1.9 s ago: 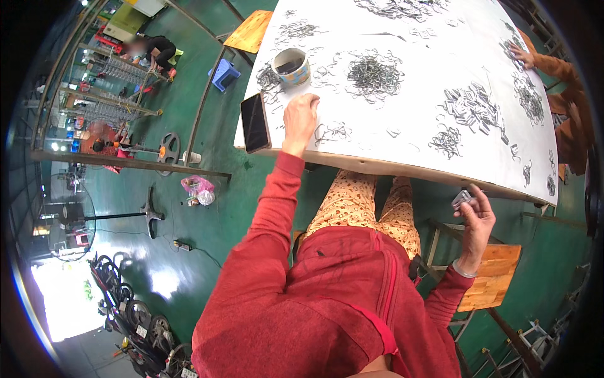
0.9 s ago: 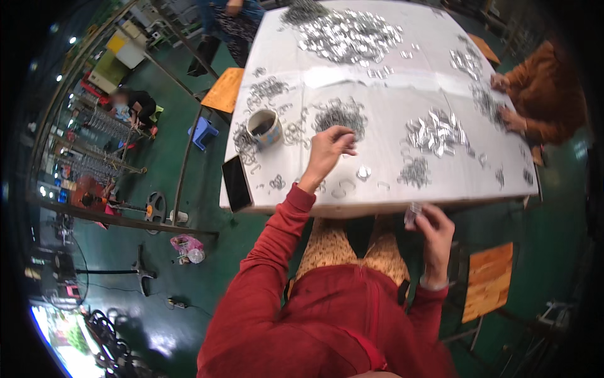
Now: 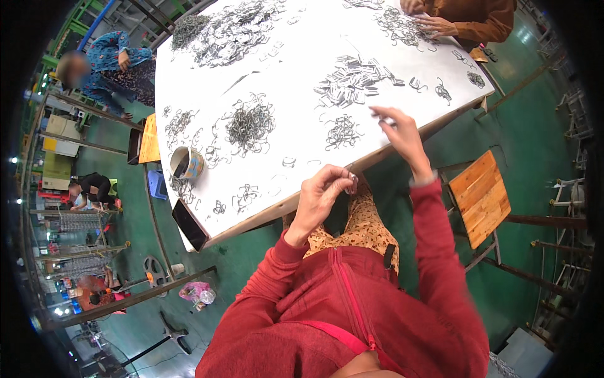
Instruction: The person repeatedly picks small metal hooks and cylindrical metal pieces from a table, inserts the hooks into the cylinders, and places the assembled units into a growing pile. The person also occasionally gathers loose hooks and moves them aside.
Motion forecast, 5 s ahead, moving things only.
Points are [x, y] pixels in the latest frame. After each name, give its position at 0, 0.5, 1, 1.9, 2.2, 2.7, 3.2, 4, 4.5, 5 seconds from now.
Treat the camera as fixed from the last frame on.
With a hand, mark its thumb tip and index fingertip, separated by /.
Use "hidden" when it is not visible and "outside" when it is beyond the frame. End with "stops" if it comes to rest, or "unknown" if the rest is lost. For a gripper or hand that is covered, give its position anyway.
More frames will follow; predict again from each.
chain of metal pieces and hooks: [352, 180] [349, 174] [361, 162] [398, 160] [399, 162] [401, 167] [394, 169] [396, 178] [366, 176] [365, 180]
shiny metal piece: [388, 121] [359, 127] [366, 149] hidden hidden hidden hidden hidden hidden hidden
clump of wire hooks: [249, 124] [249, 124] [249, 124] [236, 111] [231, 108] [228, 104] [250, 108] stops
left hand: [349, 181]/[351, 180] [347, 177]/[347, 170] [354, 178]/[351, 169] [235, 115]/[229, 107] [227, 100]/[226, 99] [220, 88]/[223, 89] [227, 118]/[227, 115] [251, 120]/[247, 120] [360, 174]/[359, 173] [360, 183]/[362, 178]
right hand: [382, 124]/[373, 108] [364, 130]/[363, 121] [373, 156]/[375, 142] [406, 161]/[408, 147] [407, 165]/[411, 152] [409, 168]/[412, 155] [402, 169]/[404, 157] [407, 182]/[411, 167] [377, 178]/[375, 167] [391, 150]/[388, 137]

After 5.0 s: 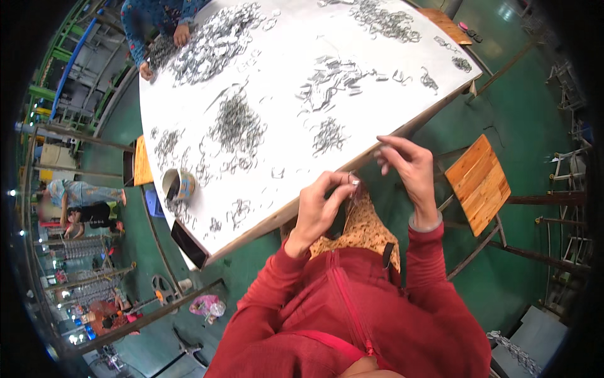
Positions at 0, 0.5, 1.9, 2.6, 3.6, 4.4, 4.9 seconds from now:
chain of metal pieces and hooks: [355, 184] [354, 189] [370, 177] [374, 174] hidden [367, 175] [362, 181]
shiny metal piece: [381, 77] [381, 77] [381, 77] [381, 77] [367, 71] [366, 165] hidden
left hand: [350, 188]/[351, 182] [351, 194]/[352, 187] [262, 96]/[263, 96] [371, 190]/[365, 184] [354, 211]/[352, 205] [361, 191]/[359, 181] [261, 120]/[257, 121]
right hand: [379, 149]/[374, 136] [360, 102]/[358, 94] [382, 176]/[386, 165] [383, 174]/[380, 166] [380, 79]/[376, 74] [376, 168]/[374, 150] [380, 179]/[377, 165]

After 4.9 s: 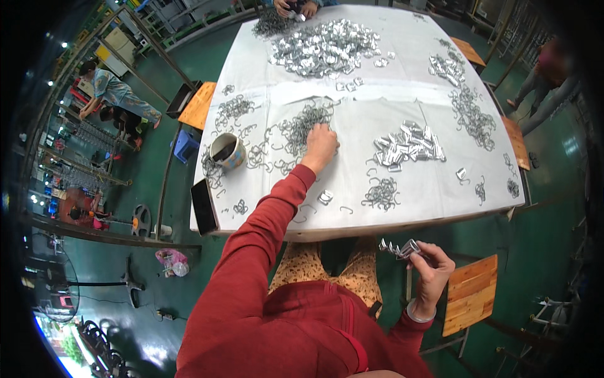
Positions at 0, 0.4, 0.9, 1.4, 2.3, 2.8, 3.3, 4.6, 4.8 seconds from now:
chain of metal pieces and hooks: [399, 249] [400, 257] [391, 255] [386, 252] [392, 240] [390, 247] [404, 244] [400, 247] [397, 243]
shiny metal piece: [462, 174] [462, 174] [462, 174] [462, 174] [403, 239] hidden hidden hidden hidden
left hand: [335, 143]/[332, 141] [331, 134]/[330, 131] [384, 256]/[386, 251] [380, 253]/[384, 251] [390, 250]/[389, 236] [360, 212]/[363, 192] [326, 133]/[326, 130] [310, 116]/[311, 113] [307, 117]/[305, 117]
right hand: [413, 254]/[418, 243] [411, 257]/[415, 246] [395, 259]/[401, 250] [459, 209]/[460, 195] [406, 244]/[410, 232] [406, 250]/[415, 239] [416, 252]/[425, 241] [402, 257]/[406, 246] [400, 253]/[403, 242]

